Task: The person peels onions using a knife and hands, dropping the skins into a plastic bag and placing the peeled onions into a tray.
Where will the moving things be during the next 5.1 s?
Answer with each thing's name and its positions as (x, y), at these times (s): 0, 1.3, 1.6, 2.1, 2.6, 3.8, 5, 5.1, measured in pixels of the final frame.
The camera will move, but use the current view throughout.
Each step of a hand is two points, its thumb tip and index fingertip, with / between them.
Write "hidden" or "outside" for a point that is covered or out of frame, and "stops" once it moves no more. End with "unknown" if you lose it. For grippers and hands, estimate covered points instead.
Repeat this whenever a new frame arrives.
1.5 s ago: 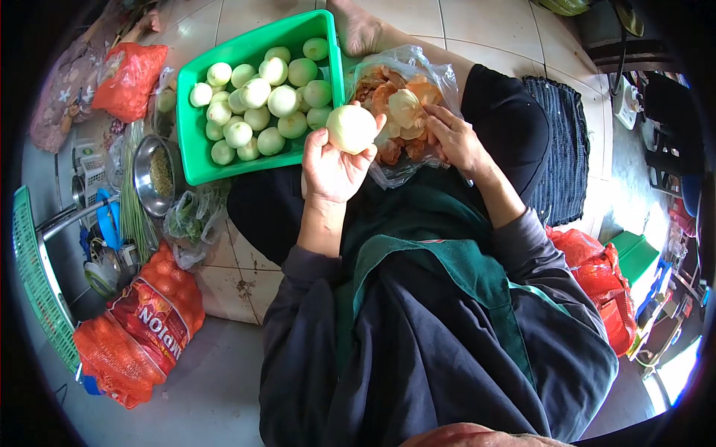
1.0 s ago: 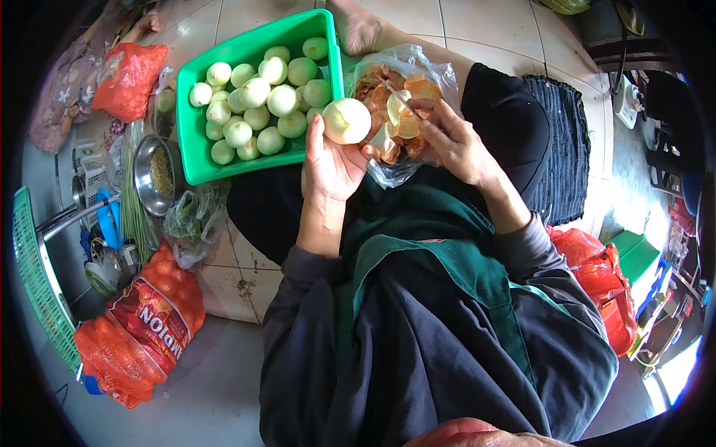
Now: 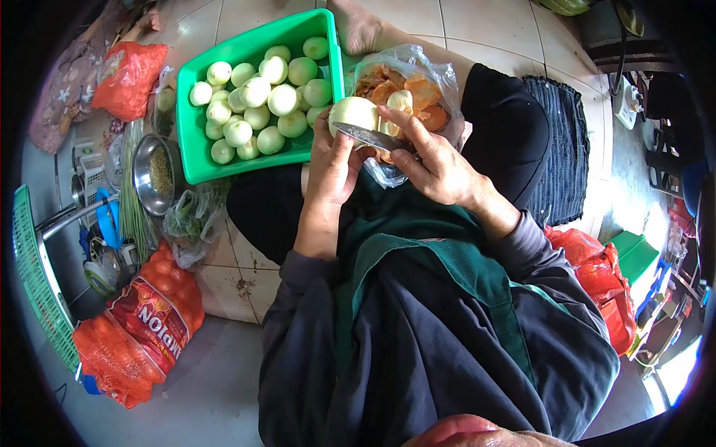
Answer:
peeled white onion: (354, 117) (337, 120) (284, 94) (308, 52) stops
small knife: (378, 140) (402, 104) (435, 101) (426, 106) (414, 102) (427, 111) (403, 117) (407, 112)
left hand: (344, 128)/(341, 105) (360, 138)/(303, 100) (320, 106)/(273, 87) (373, 97)/(366, 86) (382, 84)/(374, 82) (382, 98)/(370, 84) (393, 123)/(363, 93) (392, 122)/(368, 90)
right hand: (395, 156)/(387, 112) (418, 129)/(410, 104) (441, 113)/(433, 94) (436, 122)/(427, 104) (429, 127)/(419, 108) (432, 127)/(422, 110) (416, 132)/(399, 103) (419, 129)/(404, 99)

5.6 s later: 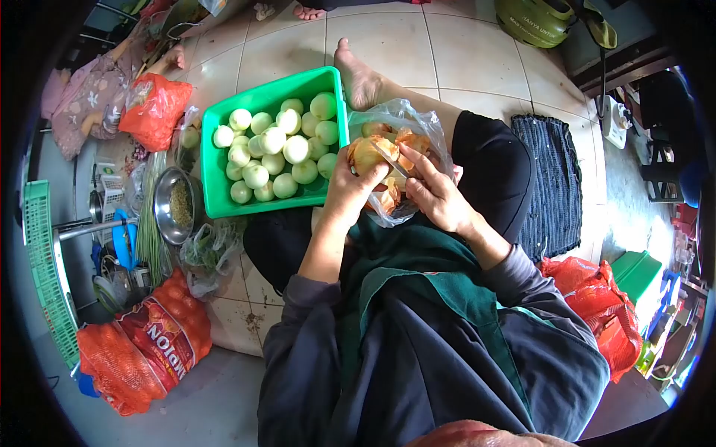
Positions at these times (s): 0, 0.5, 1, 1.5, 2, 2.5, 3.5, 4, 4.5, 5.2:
yellow onion: (369, 155) (371, 160) (371, 157) (372, 167) (378, 171) (383, 171) (374, 174) (373, 168) (370, 159) (369, 161)
small knife: (397, 165) (399, 163) (394, 160) (395, 160) (392, 150) hidden hidden hidden (386, 168) (382, 163)
left hand: (385, 163)/(370, 144) (388, 167)/(360, 151) (387, 165)/(358, 152) (390, 171)/(356, 157) (399, 177)/(366, 160) (398, 178)/(377, 159) (354, 161)/(374, 154) (352, 154)/(379, 154) (353, 148)/(367, 144) (360, 151)/(365, 145)
right hand: (412, 183)/(405, 146) (406, 178)/(399, 151) (407, 178)/(397, 147) (403, 176)/(394, 153) (401, 163)/(396, 157) (403, 168)/(395, 162) (426, 157)/(415, 152) (428, 161)/(416, 143) (404, 183)/(394, 151) (398, 179)/(391, 155)

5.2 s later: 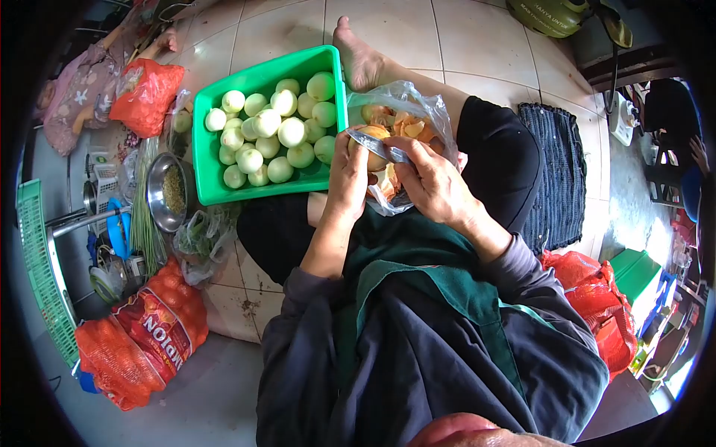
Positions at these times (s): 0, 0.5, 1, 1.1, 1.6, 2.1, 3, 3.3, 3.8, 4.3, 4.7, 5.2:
small knife: (384, 151) (402, 132) (417, 140) (419, 138) (390, 156) (389, 149) (392, 144) (392, 150) (384, 144) (407, 139) (420, 137) (389, 159)
left hand: (360, 136)/(365, 129) (358, 143)/(367, 130) (337, 133)/(365, 124) (341, 131)/(367, 124) (355, 134)/(373, 126) (372, 140)/(368, 129) (373, 143)/(361, 132) (371, 143)/(355, 132) (377, 144)/(354, 138) (368, 151)/(372, 133) (337, 145)/(364, 132) (380, 151)/(367, 132)
right hand: (401, 169)/(395, 142) (416, 146)/(413, 129) (427, 148)/(429, 136) (424, 150)/(426, 139) (401, 173)/(403, 149) (406, 169)/(399, 137) (409, 161)/(400, 134) (411, 166)/(399, 138) (408, 164)/(398, 139) (422, 156)/(419, 137) (430, 150)/(425, 138) (406, 171)/(396, 134)

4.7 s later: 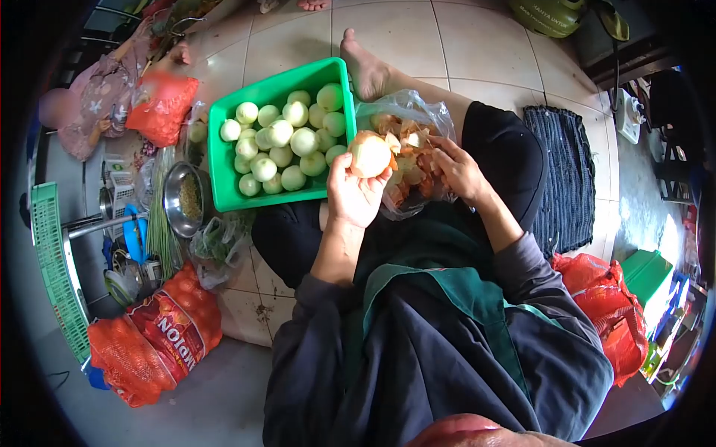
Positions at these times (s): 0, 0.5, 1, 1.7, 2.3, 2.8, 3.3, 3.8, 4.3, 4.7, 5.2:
yellow onion: (368, 155) (379, 155) (382, 162) (376, 158) (374, 159) (378, 163) (384, 166) (376, 164) stops
small knife: (425, 143) (393, 164) (402, 161) (397, 167) (400, 166) (399, 164) (398, 156) (396, 155) (392, 157) stops
left hand: (344, 152)/(370, 140) (385, 157)/(373, 140) (387, 165)/(379, 142) (394, 169)/(365, 138) (373, 164)/(373, 140) (377, 159)/(378, 146) (387, 162)/(384, 148) (384, 165)/(374, 150) (372, 163)/(368, 151) (384, 165)/(372, 151) (378, 165)/(370, 154)
right hand: (435, 155)/(430, 144) (410, 176)/(399, 140) (417, 174)/(401, 148) (416, 178)/(399, 147) (417, 176)/(399, 147) (415, 176)/(402, 150) (408, 164)/(402, 146) (402, 167)/(396, 153) (400, 172)/(392, 160) (404, 171)/(396, 156) (398, 163)/(391, 147)

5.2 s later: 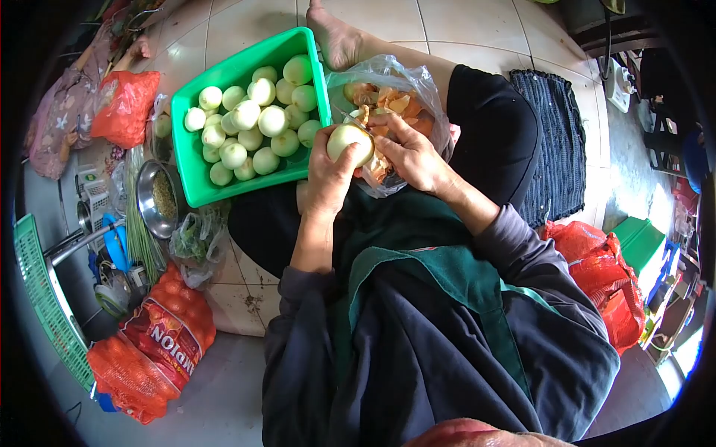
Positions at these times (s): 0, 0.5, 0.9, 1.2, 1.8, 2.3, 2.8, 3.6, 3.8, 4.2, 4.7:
yellow onion: (350, 144) (350, 144) (358, 146) (359, 146) (349, 141) (352, 147) (344, 141) (337, 136) (336, 133) (347, 136) (350, 137)
small knife: (370, 132) (374, 136) (377, 128) (380, 113) (374, 142) (381, 125) (391, 123) (399, 120) (389, 121) (370, 137) (370, 137)
left hand: (355, 141)/(346, 128) (355, 143)/(344, 122) (377, 154)/(353, 126) (371, 155)/(347, 120) (346, 142)/(343, 119) (349, 147)/(348, 124) (347, 141)/(336, 117) (338, 147)/(322, 110) (337, 142)/(324, 108) (367, 150)/(337, 114) (367, 149)/(338, 116)
right hand: (378, 136)/(369, 118) (386, 146)/(372, 129) (378, 136)/(371, 132) (393, 123)/(386, 121) (395, 153)/(379, 124) (393, 139)/(379, 119) (405, 136)/(387, 111) (402, 128)/(388, 112) (400, 135)/(390, 120) (384, 150)/(371, 121) (386, 144)/(370, 117)

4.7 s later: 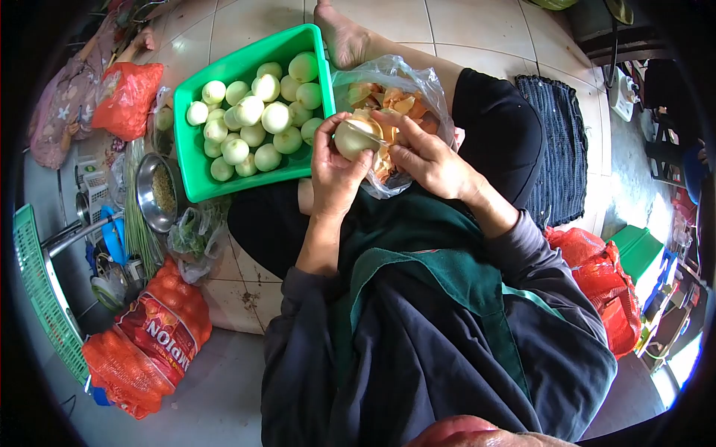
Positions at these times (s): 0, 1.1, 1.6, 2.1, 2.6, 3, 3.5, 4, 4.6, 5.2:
small knife: (376, 137) (374, 140) (375, 137) (374, 143) (389, 132) (370, 141) (396, 123) (379, 135) (388, 115) (394, 129)
left hand: (373, 150)/(344, 115) (361, 146)/(335, 117) (355, 141)/(336, 116) (360, 148)/(339, 115) (370, 147)/(338, 119) (372, 149)/(339, 120) (368, 150)/(340, 117) (375, 153)/(347, 115) (357, 154)/(338, 118) (380, 159)/(354, 120)
right hand: (392, 145)/(377, 118) (392, 158)/(376, 121) (392, 158)/(376, 123) (395, 154)/(378, 124) (400, 147)/(383, 121) (391, 155)/(371, 127) (403, 140)/(388, 113) (395, 148)/(376, 125) (412, 136)/(392, 116) (411, 150)/(393, 124)

